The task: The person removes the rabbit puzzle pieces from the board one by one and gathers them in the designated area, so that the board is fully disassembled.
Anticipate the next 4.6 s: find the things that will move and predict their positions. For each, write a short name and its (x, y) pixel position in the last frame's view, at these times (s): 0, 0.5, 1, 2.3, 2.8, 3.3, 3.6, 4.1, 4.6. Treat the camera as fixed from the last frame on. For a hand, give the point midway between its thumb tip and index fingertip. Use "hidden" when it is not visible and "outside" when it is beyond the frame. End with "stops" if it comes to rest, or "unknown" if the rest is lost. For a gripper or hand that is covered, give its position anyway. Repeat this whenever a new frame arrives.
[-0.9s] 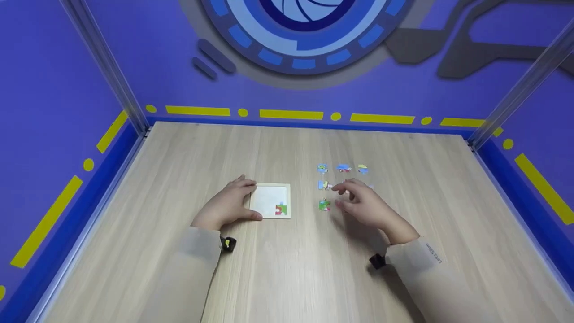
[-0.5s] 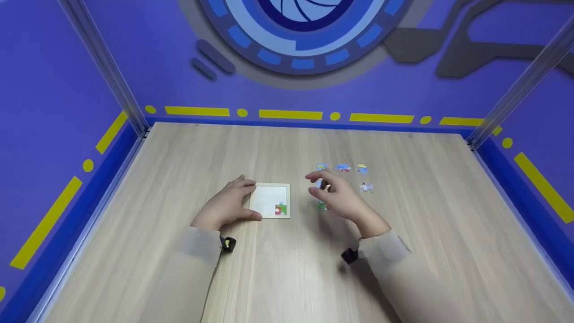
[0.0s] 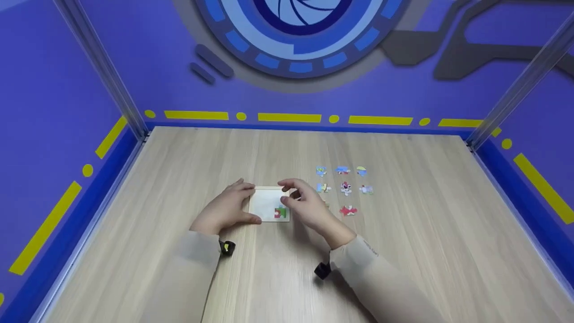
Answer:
green and red puzzle piece: (281, 214) (281, 214) (282, 213) (281, 214) (281, 214) (280, 213) (279, 211) (292, 206) (322, 210)
right hand: (283, 194) (282, 208) (282, 215) (280, 215) (279, 216) (279, 216) (278, 212) (291, 208) (318, 213)

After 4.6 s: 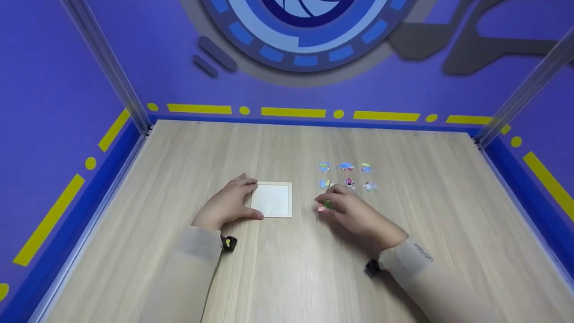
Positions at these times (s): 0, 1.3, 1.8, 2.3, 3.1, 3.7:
green and red puzzle piece: (325, 206) (376, 200) (379, 203) (380, 208) stops
right hand: (321, 209) (373, 203) (378, 203) (377, 210) stops

